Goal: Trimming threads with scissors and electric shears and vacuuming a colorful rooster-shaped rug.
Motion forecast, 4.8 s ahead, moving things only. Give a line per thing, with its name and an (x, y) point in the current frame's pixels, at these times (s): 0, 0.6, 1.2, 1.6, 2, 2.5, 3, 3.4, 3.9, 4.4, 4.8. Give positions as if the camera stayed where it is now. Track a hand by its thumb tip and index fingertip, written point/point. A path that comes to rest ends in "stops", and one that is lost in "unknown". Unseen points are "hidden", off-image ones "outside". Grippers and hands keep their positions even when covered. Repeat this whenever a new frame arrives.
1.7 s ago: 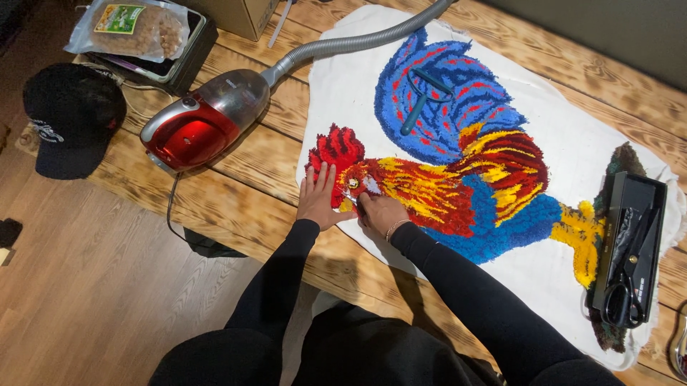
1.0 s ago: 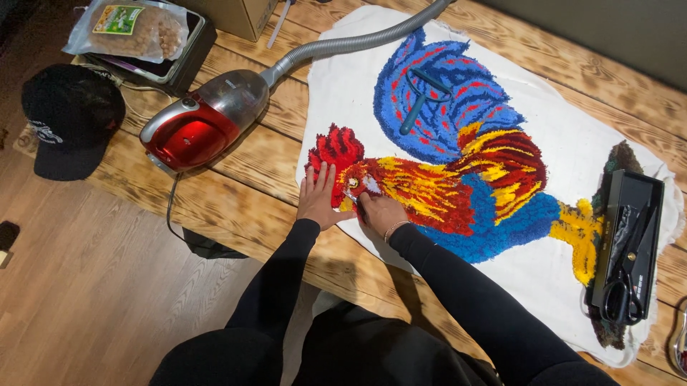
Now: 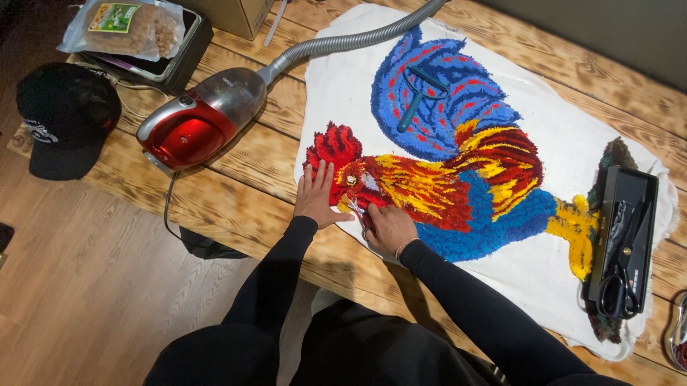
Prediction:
small silver scissors: (360, 213) (358, 213) (358, 210) (357, 208) (362, 204) (359, 218) (357, 215) (347, 210) stops
right hand: (368, 229)/(375, 215) (365, 223)/(370, 213) (366, 220)/(370, 212) (364, 218)/(368, 209) (369, 216)/(374, 204) (366, 232)/(374, 215) (364, 226)/(368, 218) (353, 226)/(363, 212) (352, 228)/(360, 214) (356, 222)/(361, 212) (350, 225)/(359, 208)

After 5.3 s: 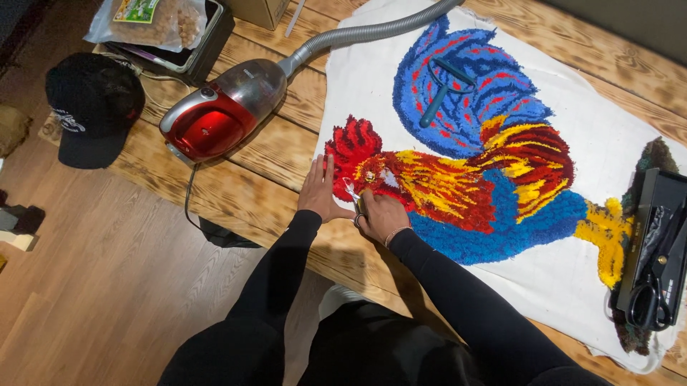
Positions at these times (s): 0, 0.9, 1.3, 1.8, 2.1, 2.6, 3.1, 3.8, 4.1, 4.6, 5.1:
right hand: (360, 217)/(369, 202) (367, 209)/(372, 200) (370, 210)/(381, 196) (373, 208)/(374, 195) (364, 222)/(371, 203) (364, 220)/(370, 201) (365, 213)/(370, 199) (360, 212)/(367, 199) (367, 207)/(372, 199) (361, 200)/(367, 195) (362, 199)/(367, 190)

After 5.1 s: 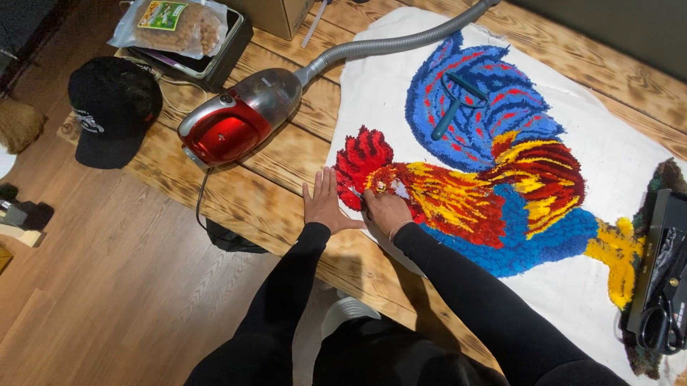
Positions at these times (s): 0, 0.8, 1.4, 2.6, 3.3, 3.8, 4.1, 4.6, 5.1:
small silver scissors: (361, 197) (389, 198) (416, 207) (458, 218) (468, 218) (461, 206) (455, 198) (449, 191) (447, 189)
left hand: (365, 230)/(331, 169) (370, 172)/(362, 175) (397, 186)/(382, 194) (400, 191)/(404, 177) (421, 219)/(421, 197) stops
right hand: (368, 208)/(373, 199) (395, 197)/(395, 213) (421, 225)/(431, 215) (461, 234)/(471, 220) (473, 234)/(481, 214) (468, 217)/(473, 206) (463, 209)/(466, 199) (457, 204)/(461, 190) (455, 200)/(456, 185)

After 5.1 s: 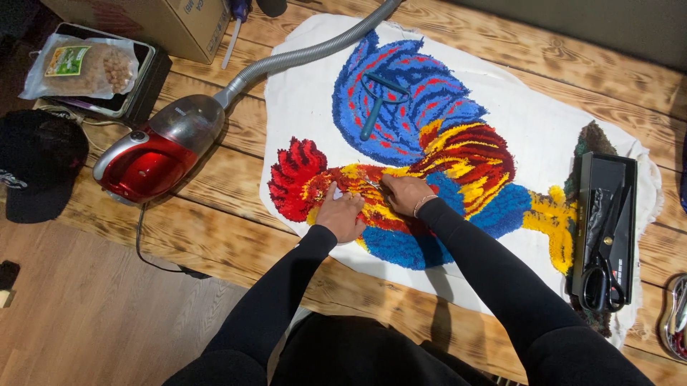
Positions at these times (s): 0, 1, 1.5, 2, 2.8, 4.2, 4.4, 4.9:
small silver scissors: (379, 188) (382, 182) (380, 181) (380, 183) (378, 182) (370, 182) (365, 177) (359, 179)
right hand: (388, 198)/(387, 183) (390, 191)/(389, 174) (389, 192)/(389, 175) (387, 195)/(390, 177) (388, 192)/(389, 175) (382, 191)/(380, 174) (376, 191)/(375, 176) (374, 187)/(370, 173)

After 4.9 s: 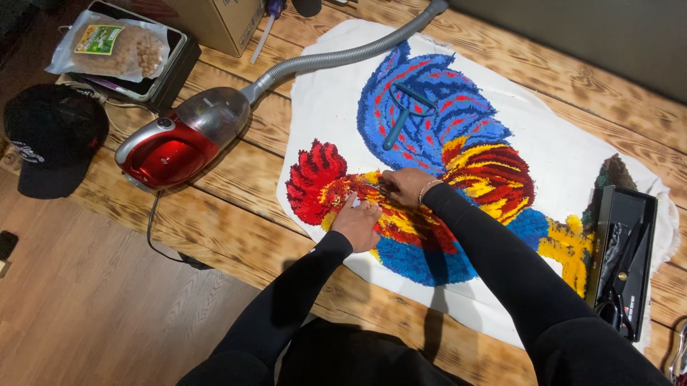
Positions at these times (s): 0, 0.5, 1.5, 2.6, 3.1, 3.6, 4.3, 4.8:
small silver scissors: (377, 188) (375, 189) (381, 194) (377, 199) (376, 200) (373, 196) (374, 196) (370, 201)
right hand: (391, 197)/(388, 183) (388, 198)/(380, 180) (394, 207)/(394, 185) (390, 210)/(391, 195) (386, 210)/(386, 198) (383, 205)/(384, 191) (386, 209)/(388, 192) (379, 209)/(379, 196)

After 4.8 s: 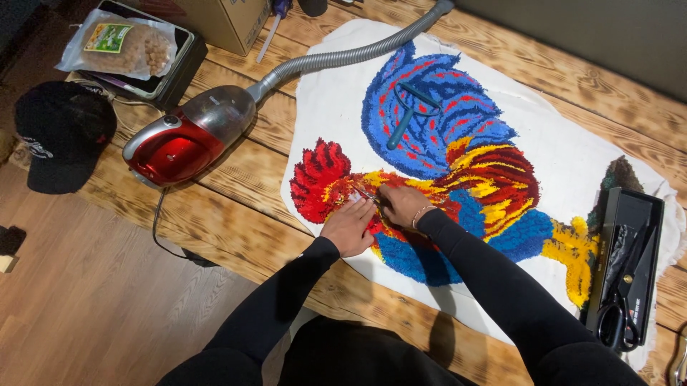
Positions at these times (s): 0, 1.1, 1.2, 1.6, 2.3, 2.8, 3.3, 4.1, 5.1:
small silver scissors: (375, 200) (368, 205) (367, 205) (365, 203) (360, 200) (391, 203) (386, 222) stops
left hand: (368, 232)/(369, 205) (354, 235)/(355, 209) (352, 235)/(354, 209) (352, 236)/(354, 209) (352, 236)/(353, 211) (352, 236)/(356, 208) (350, 237)/(356, 211) stops
right hand: (384, 209)/(384, 196) (373, 214)/(375, 197) (372, 215)/(377, 201) (369, 214)/(373, 200) (364, 210)/(370, 196) (397, 217)/(406, 190) (390, 245)/(400, 228) (389, 240)/(393, 225) (390, 238)/(395, 223)

